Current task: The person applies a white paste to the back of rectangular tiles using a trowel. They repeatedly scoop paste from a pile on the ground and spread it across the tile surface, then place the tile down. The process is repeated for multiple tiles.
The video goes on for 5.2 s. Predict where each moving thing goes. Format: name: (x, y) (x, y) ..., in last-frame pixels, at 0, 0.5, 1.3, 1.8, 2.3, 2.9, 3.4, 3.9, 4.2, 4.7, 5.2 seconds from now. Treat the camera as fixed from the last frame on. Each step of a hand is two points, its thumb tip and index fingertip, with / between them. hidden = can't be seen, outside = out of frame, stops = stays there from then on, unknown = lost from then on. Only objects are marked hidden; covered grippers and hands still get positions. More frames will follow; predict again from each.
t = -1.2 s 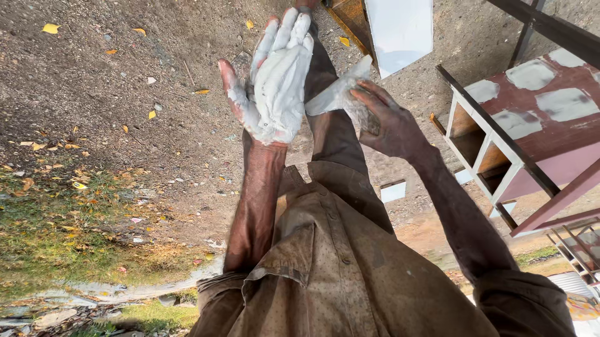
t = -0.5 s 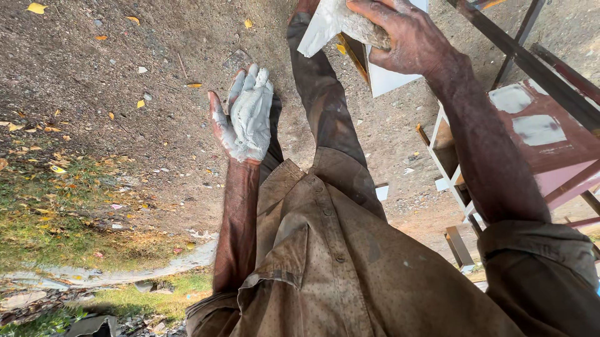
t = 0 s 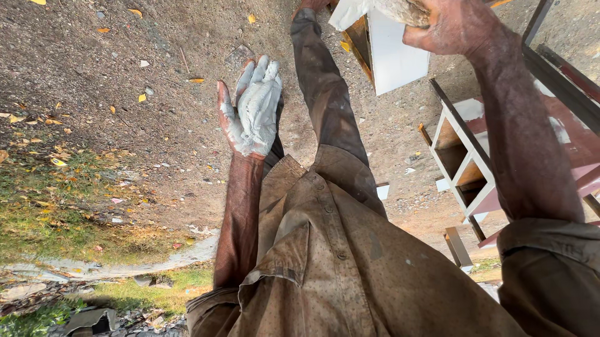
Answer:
paste-coated flat putty scraper: (377, 8) (415, 56) (435, 17) (407, 117) (276, 161) (362, 156) (277, 196) (140, 216) hidden hidden hidden
left hand: (215, 85)/(252, 60) (249, 65)/(302, 35) (210, 93)/(251, 63) (236, 90)/(268, 68) (198, 98)/(282, 66) (104, 164)/(217, 89) outside/(103, 176) outside unknown
right hand: (411, 34)/outside (442, 103)/(418, 54) outside/(407, 1) (413, 133)/(403, 116) (312, 187)/(308, 152) (379, 191)/(334, 159) (310, 242)/(291, 168) (191, 218)/(119, 207) unknown

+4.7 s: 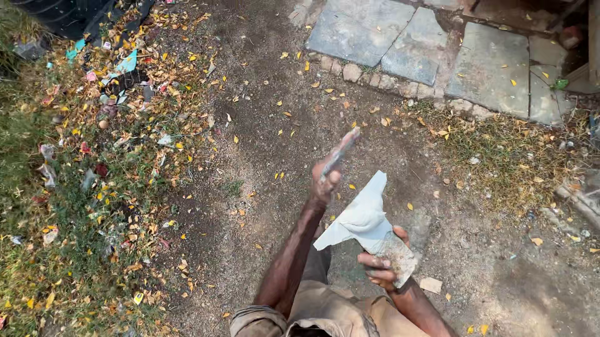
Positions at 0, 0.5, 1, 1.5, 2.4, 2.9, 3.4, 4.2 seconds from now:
paste-coated flat putty scraper: (371, 227) (357, 100) outside outside outside outside outside outside
left hand: (330, 174)/(346, 132) (297, 45)/(306, 66) outside outside outside outside outside outside
right hand: (397, 229)/(366, 231) (383, 83)/(339, 92) outside outside outside (334, 4)/(342, 4) unknown

